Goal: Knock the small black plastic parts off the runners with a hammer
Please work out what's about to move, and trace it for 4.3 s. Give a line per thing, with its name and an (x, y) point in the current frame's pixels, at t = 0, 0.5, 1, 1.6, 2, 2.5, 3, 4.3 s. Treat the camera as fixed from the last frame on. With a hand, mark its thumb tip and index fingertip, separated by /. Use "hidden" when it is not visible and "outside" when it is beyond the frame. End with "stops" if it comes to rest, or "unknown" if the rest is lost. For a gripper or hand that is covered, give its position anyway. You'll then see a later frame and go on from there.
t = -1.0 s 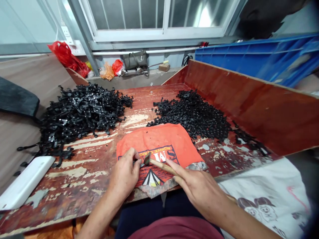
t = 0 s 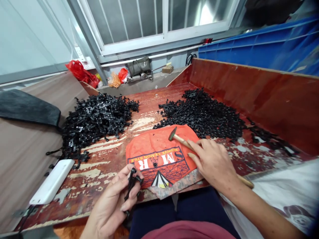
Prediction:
wooden-handled hammer: (202, 153) (206, 153) (206, 153) (206, 153) (206, 153) (206, 153) (206, 153) (206, 182)
black plastic runner with parts: (132, 183) (138, 197) (140, 207) (152, 193) (150, 199) (155, 224) (158, 225) hidden
small black plastic part: (155, 165) (155, 165) (154, 163) (156, 183) (156, 191) (157, 197) (160, 204) (152, 197)
left hand: (133, 176)/(133, 172) (140, 184)/(143, 180) (143, 194)/(142, 197) (153, 192)/(156, 187) (153, 201)/(153, 196) (158, 201)/(159, 212) (161, 209)/(160, 209) (148, 201)/(149, 198)
right hand: (191, 153)/(186, 143) (169, 173)/(163, 179) (156, 164)/(154, 165) (163, 185)/(155, 181) (163, 191)/(155, 188) (161, 199)/(149, 194) (163, 201)/(156, 195) (214, 188)/(201, 172)

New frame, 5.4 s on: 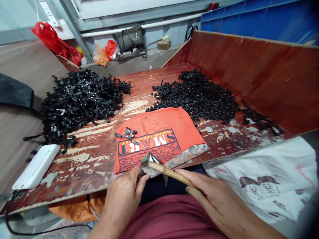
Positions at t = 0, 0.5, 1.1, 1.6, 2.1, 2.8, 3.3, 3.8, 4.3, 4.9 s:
left hand: (143, 175)/(139, 180) (145, 175)/(139, 174) (145, 174)/(141, 170) (144, 173)/(143, 172) (141, 168)/(144, 166) (144, 173)/(146, 171) (140, 172)/(141, 174) (138, 172)/(139, 169) (136, 180)/(135, 176) (142, 173)/(140, 175)

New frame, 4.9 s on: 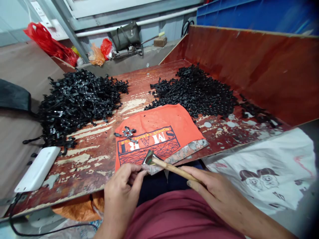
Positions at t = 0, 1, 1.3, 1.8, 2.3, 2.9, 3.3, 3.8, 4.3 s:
wooden-handled hammer: (185, 175) (185, 175) (185, 173) (186, 175) (184, 173) (182, 169) (182, 171) (182, 172) (181, 174)
left hand: (142, 171)/(140, 173) (146, 167)/(142, 165) (146, 169)/(144, 168) (147, 170)/(144, 169) (145, 169)/(141, 172) (142, 169)/(139, 170) (145, 170)/(142, 173) (141, 170)/(141, 176) (140, 170)/(139, 178)
right hand: (189, 179)/(175, 167) (191, 179)/(178, 168) (191, 179)/(178, 166) (193, 182)/(180, 170) (191, 179)/(177, 168) (189, 174)/(175, 160) (190, 177)/(176, 163) (191, 177)/(177, 164) (191, 180)/(175, 166)

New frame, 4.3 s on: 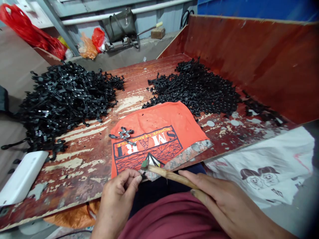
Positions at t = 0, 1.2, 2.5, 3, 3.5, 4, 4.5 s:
wooden-handled hammer: (185, 181) (185, 176) (186, 183) (187, 180) (188, 181) (190, 173) (185, 176)
left hand: (139, 176)/(138, 184) (139, 179)/(141, 180) (149, 174)/(144, 180) (144, 177)/(140, 175) (144, 178)/(141, 178) (140, 180)/(144, 178) (139, 179)/(143, 180)
right hand: (197, 188)/(179, 172) (194, 181)/(178, 163) (193, 188)/(176, 169) (196, 185)/(179, 168) (197, 188)/(181, 167) (198, 180)/(181, 161) (195, 183)/(177, 164)

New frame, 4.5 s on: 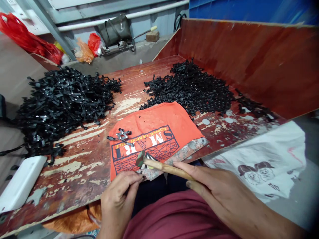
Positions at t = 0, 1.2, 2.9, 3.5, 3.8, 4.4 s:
wooden-handled hammer: (181, 173) (179, 176) hidden (188, 129) stops
black plastic runner with parts: (121, 136) (121, 136) (121, 136) (122, 136) (121, 141) (115, 154)
left hand: (137, 179)/(141, 180) (141, 176)/(139, 177) (117, 147)/(118, 146) (125, 145)/(128, 142) (126, 147)/(127, 149) (112, 153)/(117, 155)

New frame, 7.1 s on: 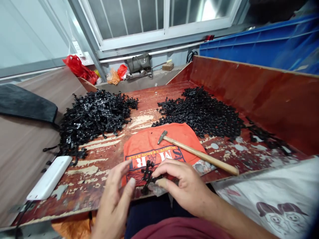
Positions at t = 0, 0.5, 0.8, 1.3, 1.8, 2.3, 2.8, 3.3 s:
black plastic runner with parts: (148, 176) (147, 193) (128, 186) (124, 175) (129, 173) stops
left hand: (133, 181)/(132, 165) (150, 187)/(150, 182) (139, 184)/(133, 182) (137, 171)/(128, 174) (142, 170)/(133, 174) (144, 173)/(134, 176) (139, 171)/(135, 172) (139, 170)/(135, 172)
right hand: (158, 182)/(152, 183) (157, 192)/(151, 193) (157, 184)/(150, 176) (143, 176)/(144, 177) (145, 176)/(144, 177) (145, 175)/(144, 179) (185, 152)/(190, 151) (198, 155)/(190, 146)

